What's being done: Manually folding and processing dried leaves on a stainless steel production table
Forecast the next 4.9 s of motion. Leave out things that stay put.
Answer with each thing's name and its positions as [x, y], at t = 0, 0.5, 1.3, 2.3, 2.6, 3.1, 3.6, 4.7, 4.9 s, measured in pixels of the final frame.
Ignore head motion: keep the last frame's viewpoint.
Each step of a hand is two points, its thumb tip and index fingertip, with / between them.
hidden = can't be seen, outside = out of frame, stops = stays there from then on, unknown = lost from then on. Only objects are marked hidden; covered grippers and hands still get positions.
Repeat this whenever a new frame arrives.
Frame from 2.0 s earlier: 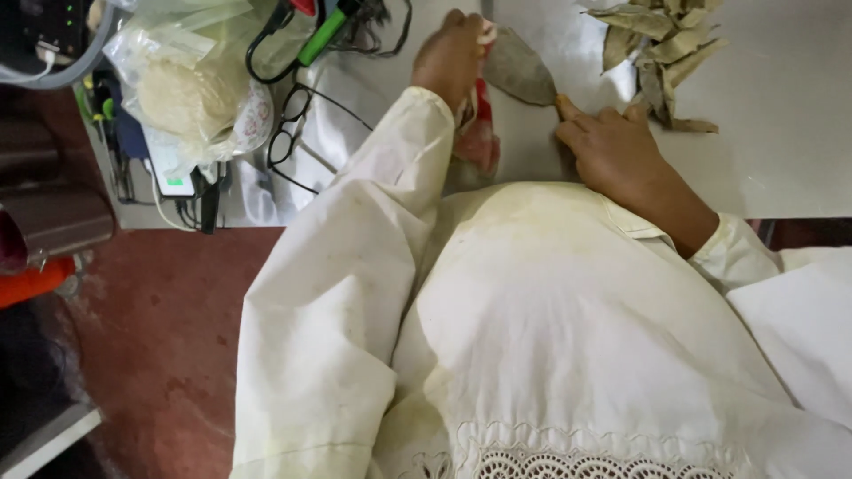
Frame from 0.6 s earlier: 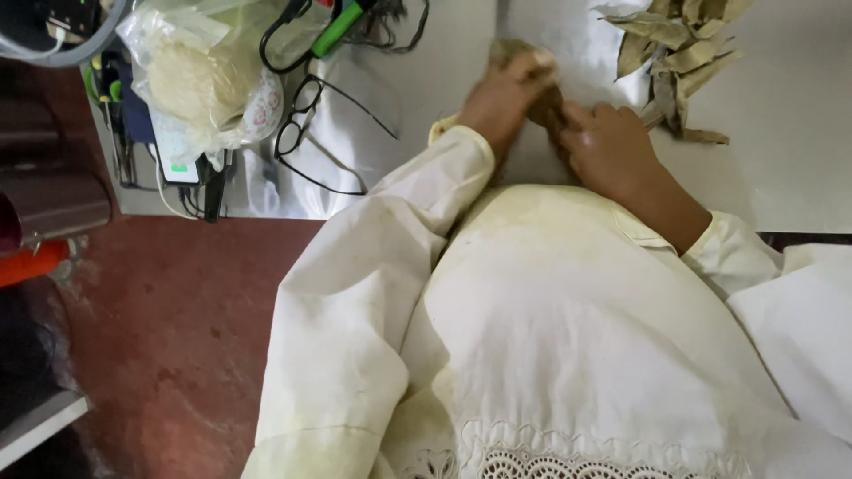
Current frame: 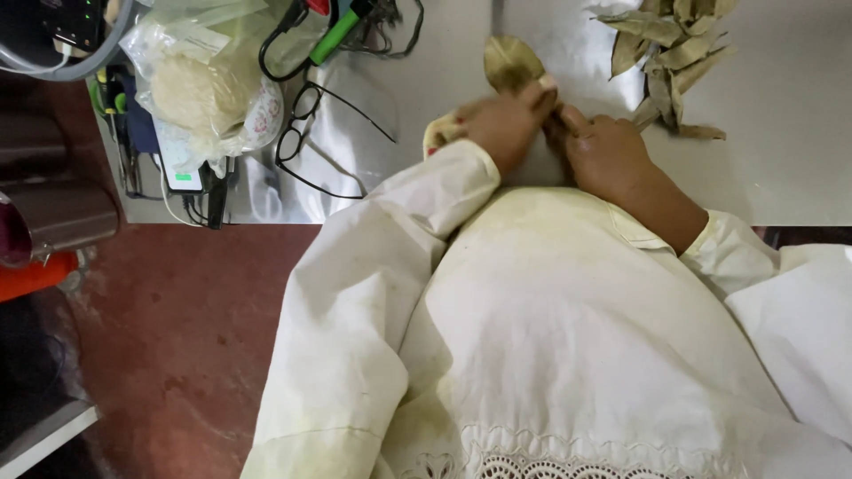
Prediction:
red and cream patterned cloth: [446, 130] [484, 135] [485, 145] [469, 134] [439, 126] [485, 147] [466, 116] [431, 128] [430, 128]
broad olive dried leaf: [516, 68] [530, 70] [532, 83] [532, 66] [531, 64] [529, 75] [524, 76] [530, 93] [529, 94]
left hand: [531, 102]/[538, 85] [516, 45]/[494, 55] [497, 134]/[517, 71] [472, 83]/[479, 78] [550, 74]/[530, 74] [531, 88]/[541, 76] [456, 23]/[446, 28] [507, 142]/[525, 113] [507, 129]/[522, 96]
right hand: [566, 149]/[548, 115] [562, 146]/[537, 114] [548, 132]/[520, 45] [559, 135]/[539, 97] [555, 146]/[544, 119] [567, 171]/[549, 115] [565, 161]/[550, 114] [541, 126]/[543, 84] [539, 129]/[540, 74]

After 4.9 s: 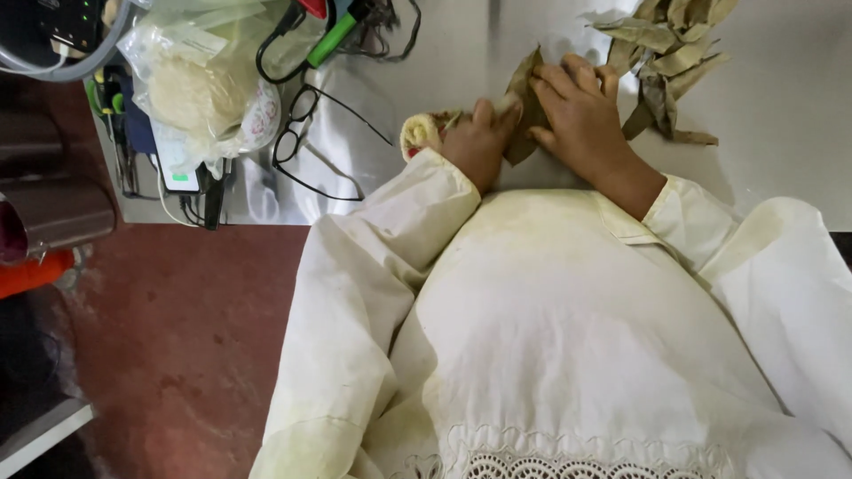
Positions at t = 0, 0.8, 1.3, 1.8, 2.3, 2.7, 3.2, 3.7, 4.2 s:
left hand: [503, 135]/[518, 103] [504, 134]/[523, 109] [506, 138]/[523, 107] [507, 132]/[521, 101] [505, 108]/[521, 74] [515, 106]/[524, 78] [506, 110]/[522, 76] [498, 122]/[522, 81] [501, 166]/[525, 121]
right hand: [535, 136]/[535, 82] [533, 136]/[538, 67] [533, 143]/[537, 62] [533, 146]/[535, 65] [532, 155]/[530, 80] stops

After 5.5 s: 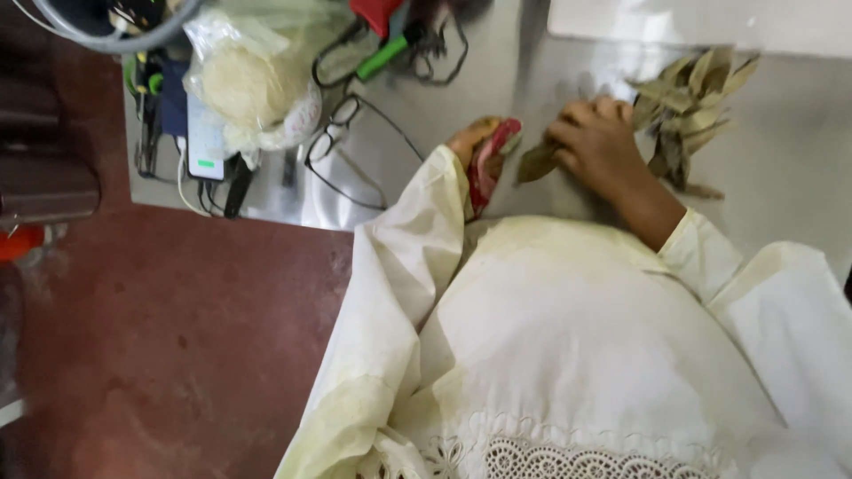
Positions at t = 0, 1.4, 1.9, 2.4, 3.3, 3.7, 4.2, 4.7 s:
red and cream patterned cloth: [490, 160] [489, 160] [490, 164] [462, 158] [511, 176] [511, 176] [490, 165] [477, 165]
left hand: [497, 122]/[500, 132] [496, 124]/[505, 125] [528, 127]/[530, 128] [527, 88]/[524, 86] [792, 353]/[839, 336] [700, 326]/[777, 326] [546, 86]/[532, 76] [535, 112]/[530, 101]
right hand: [554, 151]/[550, 133] outside unknown

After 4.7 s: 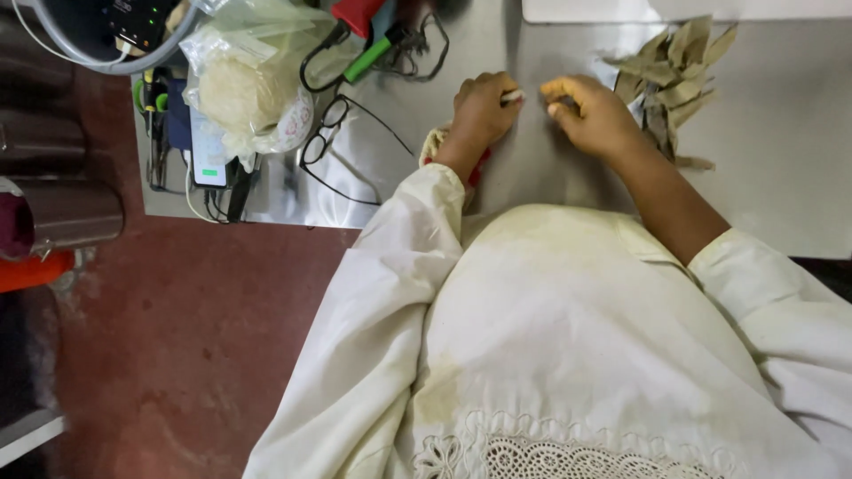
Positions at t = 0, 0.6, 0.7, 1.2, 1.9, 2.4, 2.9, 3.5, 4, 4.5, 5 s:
red and cream patterned cloth: [466, 157] [509, 146] [510, 147] [504, 140] [417, 87] [465, 112] [468, 135] [470, 138] [472, 133] [473, 122] [476, 129]
narrow curled dried leaf: hidden hidden hidden hidden hidden hidden hidden [681, 91] [685, 58] [541, 115] [542, 115]
left hand: [519, 102]/[514, 92] [526, 107]/[522, 103] [531, 114]/[524, 113] [503, 108]/[485, 139] [356, 68]/[396, 38] [459, 98]/[464, 110] [453, 101]/[461, 106] [506, 122]/[506, 129] [520, 125]/[520, 132] [532, 105]/[518, 102] [522, 110]/[511, 102]
right hand: [555, 110]/[544, 88] [555, 101]/[550, 102] [557, 100]/[549, 101] [543, 83]/[537, 49] [552, 128]/[545, 128] [745, 84]/[735, 74] [704, 98]/[693, 88] [702, 80]/[698, 75] [699, 61]/[707, 46] [552, 117]/[553, 105] [551, 125]/[555, 117]

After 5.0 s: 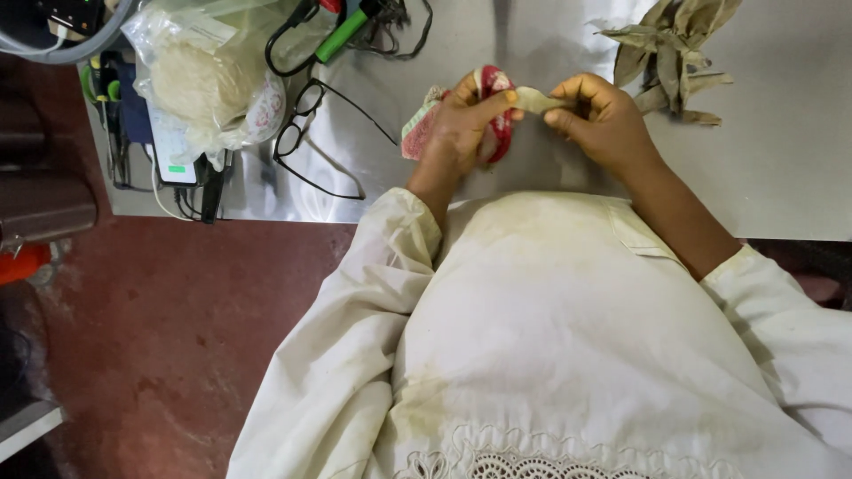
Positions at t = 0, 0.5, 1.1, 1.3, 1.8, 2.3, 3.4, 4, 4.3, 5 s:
red and cream patterned cloth: [466, 120] [463, 125] [461, 128] [460, 128] [459, 129] [459, 133] [460, 135] [460, 133] [458, 130] [445, 126]
narrow curled dried leaf: [538, 101] [547, 98] [541, 98] [535, 101] [519, 118] [521, 121] [517, 129] [515, 133] [523, 122] [531, 110]
left hand: [516, 96]/[504, 87] [512, 102]/[500, 96] [509, 105]/[493, 100] [507, 107]/[498, 102] [505, 100]/[502, 105] [504, 111]/[499, 109] [510, 118]/[502, 118] [512, 122]/[497, 115] [517, 113]/[501, 109] [499, 97]/[489, 101]
right hand: [548, 113]/[552, 104] [552, 111]/[563, 90] [556, 104]/[550, 85] [553, 107]/[535, 87] [550, 120]/[527, 110] [542, 115]/[526, 103] [544, 119]/[522, 110] [526, 134]/[515, 112] [540, 116]/[541, 125] [529, 138]/[529, 82]

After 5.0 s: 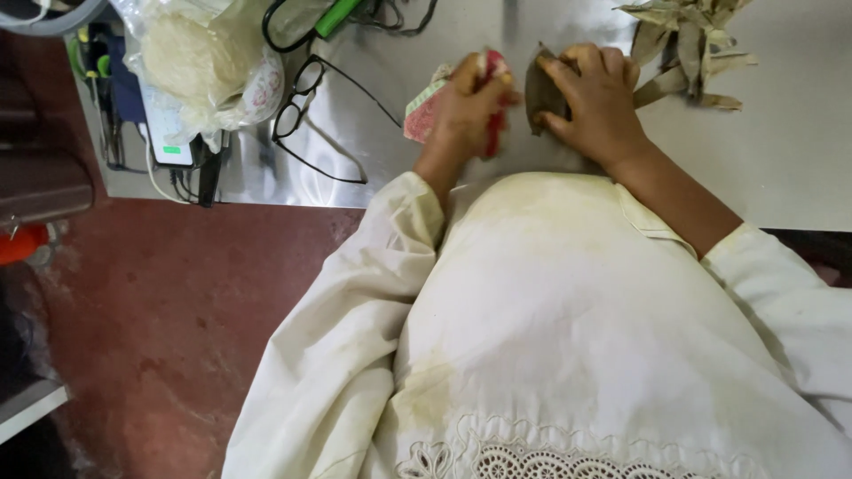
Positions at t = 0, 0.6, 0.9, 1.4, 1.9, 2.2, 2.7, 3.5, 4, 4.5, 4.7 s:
red and cream patterned cloth: [453, 106] [442, 107] [444, 111] [439, 104] [428, 97] [452, 96] [433, 111] [430, 102] [427, 98] [417, 100] [418, 101]
narrow curled dried leaf: [543, 90] [545, 97] [543, 89] [547, 99] [546, 85] [544, 90] [538, 90] [541, 88] [531, 87] [538, 73] [552, 71]
left hand: [511, 76]/[500, 80] [513, 94]/[531, 73] [518, 121]/[533, 109] [523, 86]/[542, 67] [509, 62]/[530, 29] [451, 79]/[457, 75] [497, 114]/[525, 76] [512, 92]/[542, 63] [461, 87]/[476, 54] [466, 87]/[479, 63] [470, 88]/[481, 53]
right hand: [540, 120]/[542, 60] [543, 127]/[538, 54] [549, 123]/[539, 51] [541, 130]/[543, 51] [535, 106]/[560, 46] [580, 98]/[546, 91] [564, 132]/[542, 103] [562, 141]/[540, 100] [533, 92]/[547, 65] [564, 75]/[553, 73] [547, 97]/[541, 90]

